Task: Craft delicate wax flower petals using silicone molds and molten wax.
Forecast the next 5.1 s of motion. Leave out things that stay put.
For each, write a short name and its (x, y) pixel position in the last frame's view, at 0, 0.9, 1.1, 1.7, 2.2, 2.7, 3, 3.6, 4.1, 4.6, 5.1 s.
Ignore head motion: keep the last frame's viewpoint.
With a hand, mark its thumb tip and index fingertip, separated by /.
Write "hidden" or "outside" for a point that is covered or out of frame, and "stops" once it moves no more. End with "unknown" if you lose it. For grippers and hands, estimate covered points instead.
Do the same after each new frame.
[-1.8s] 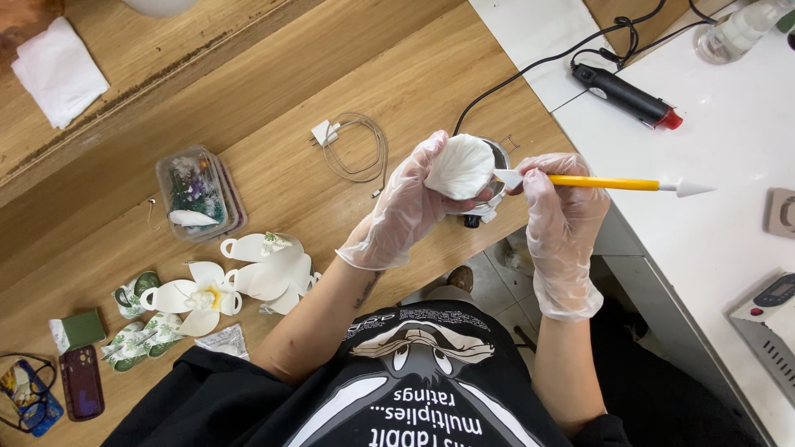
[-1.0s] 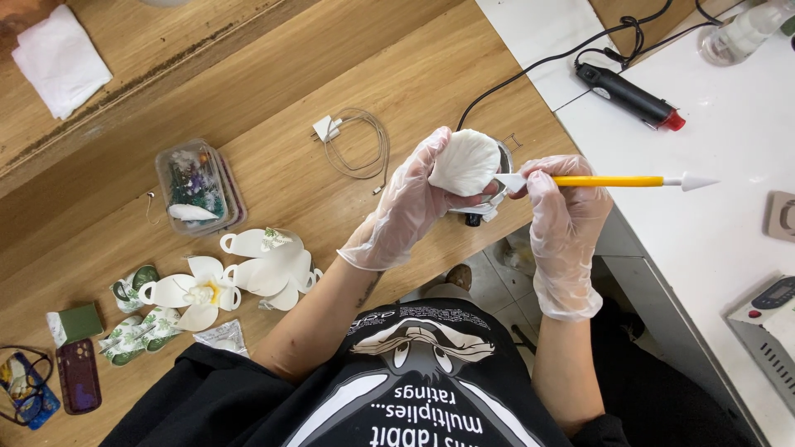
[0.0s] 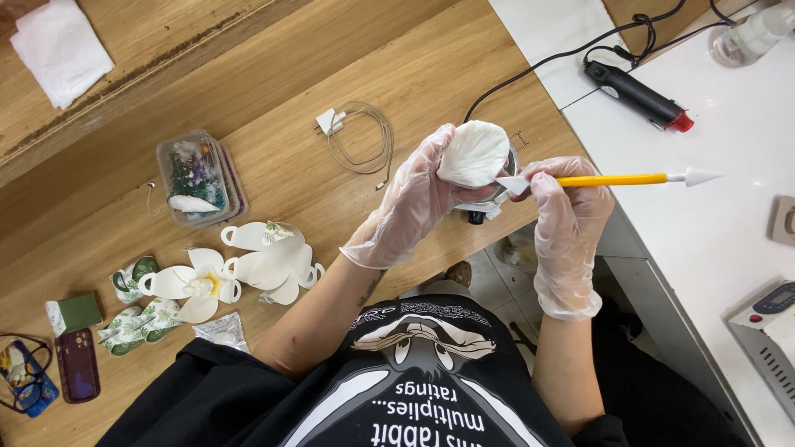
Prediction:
yellow sculpting tool with white tips: (609, 180) (597, 177) (597, 178) (561, 199) (555, 205) (547, 215) (555, 214) (566, 205) (572, 203) (579, 203) (580, 206)
left hand: (441, 126)/(482, 132) (441, 126)/(478, 128) (441, 126)/(483, 132) (438, 129)/(491, 132) (428, 136)/(482, 133) (421, 139)/(482, 135) (416, 142)/(475, 127) (418, 148)/(472, 130) (423, 147)/(470, 131) (431, 148)/(467, 132) (435, 150)/(469, 134)
right hand: (543, 175)/(535, 178) (544, 174)/(535, 173) (541, 174)/(533, 174) (507, 178)/(504, 179) (505, 178)/(504, 177) (499, 181)/(501, 181) (509, 181)/(511, 179) (525, 169)/(519, 167) (533, 165)/(527, 168) (538, 168)/(531, 165) (540, 170)/(533, 168)

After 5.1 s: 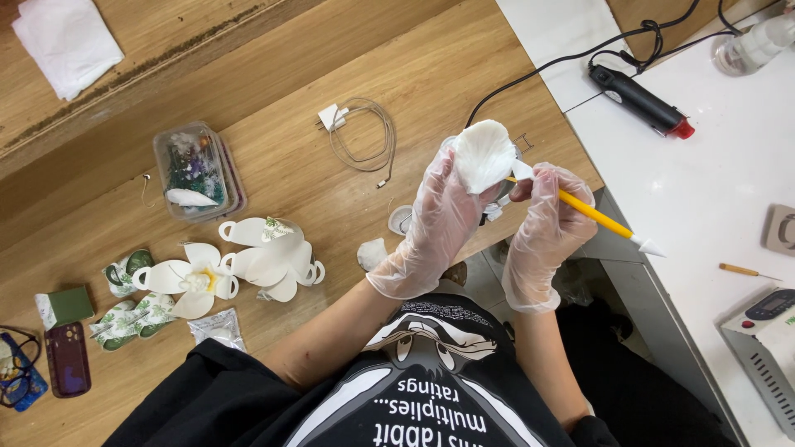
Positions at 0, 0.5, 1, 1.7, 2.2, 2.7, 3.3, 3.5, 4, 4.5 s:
white silicone petal mold: (482, 156) (488, 170) (490, 183) stops
white wax petal: (484, 154) (492, 168) (494, 180) stops
yellow sculpting tool with white tips: (586, 210) (617, 183) (639, 185) (642, 181) (630, 171) (636, 168) (634, 174) (633, 175) (639, 180) (645, 184)
left hand: (443, 151)/(476, 135) (436, 137)/(490, 139) (459, 150)/(494, 153) (460, 149)/(494, 152) (467, 152)/(501, 160) (466, 151)/(507, 168) (465, 147)/(503, 161) (468, 150)/(506, 163) (470, 150)/(499, 160) (472, 150)/(504, 170)
right hand: (547, 173)/(540, 170) (590, 158)/(578, 162) (588, 165)/(582, 171) (582, 165)/(571, 175) (562, 168)/(556, 180) (572, 167)/(566, 180) (578, 173)/(569, 186) (574, 171)/(565, 186) (576, 166)/(567, 176) (588, 168)/(577, 182)

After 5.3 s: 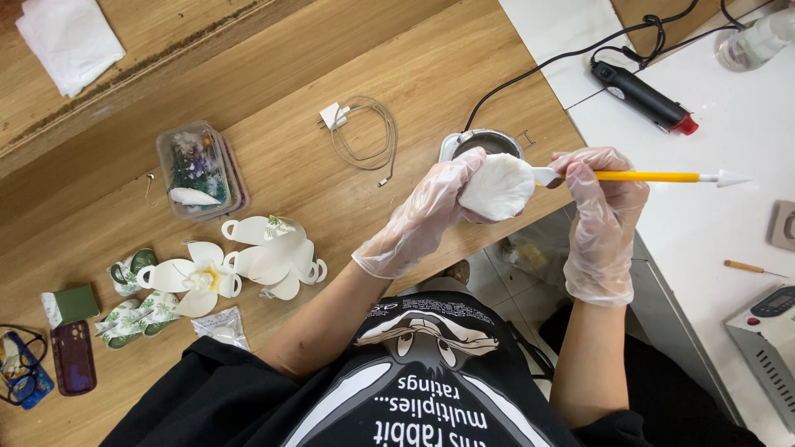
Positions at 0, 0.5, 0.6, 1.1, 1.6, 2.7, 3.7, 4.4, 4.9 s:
white silicone petal mold: (496, 187) (498, 191) (498, 192) (500, 198) (497, 206) (497, 214) (500, 216) stops
white wax petal: (499, 186) (502, 191) (502, 191) (504, 198) (501, 206) (501, 214) (504, 216) stops
yellow sculpting tool with white tips: (640, 176) (627, 169) (633, 173) (621, 166) (617, 156) (617, 154) (621, 153) (599, 154) (600, 152)
left hand: (476, 151)/(508, 171) (482, 154)/(510, 179) (481, 154)/(509, 179) (485, 161)/(505, 191) (488, 169)/(500, 205) (491, 178)/(503, 201) (498, 204)/(507, 206) (495, 220)/(505, 210) (491, 174)/(512, 203)
right hand: (575, 163)/(569, 171) (559, 165)/(559, 169) (563, 164)/(565, 168) (563, 160)/(564, 163) (560, 161)/(557, 171) (559, 163)/(562, 176) (559, 169)/(559, 177) (542, 173)/(542, 182) (540, 172)/(540, 181)

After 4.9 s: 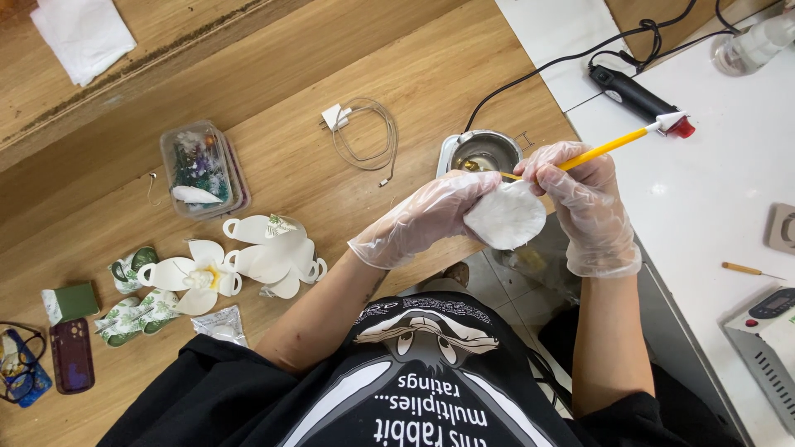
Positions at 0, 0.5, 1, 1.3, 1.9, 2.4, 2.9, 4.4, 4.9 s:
white silicone petal mold: (504, 215) (499, 214) (494, 215) (493, 210) (493, 190) (496, 176) (492, 159) (480, 159) (480, 157)
white wax petal: (508, 215) (503, 214) (498, 215) (497, 210) (496, 189) (501, 173) (496, 156) stops
yellow sculpting tool with white tips: (600, 150) (603, 147) (589, 141) (602, 143) (600, 149) (597, 157) (584, 168) (582, 196) (537, 185)
left hand: (494, 172)/(513, 201) (490, 170)/(508, 197) (487, 173)/(506, 206) (484, 167)/(507, 201) (477, 156)/(505, 185) (468, 149)/(496, 151) (457, 142)/(488, 136) (439, 150)/(468, 138) (449, 147)/(476, 132)
right hand: (542, 170)/(542, 180) (549, 172)/(546, 177) (539, 175)/(539, 182) (551, 163)/(548, 172) (539, 170)/(539, 176) (584, 144)/(567, 157) (566, 153)/(554, 169) (589, 179)/(565, 189) (516, 172)/(507, 172)

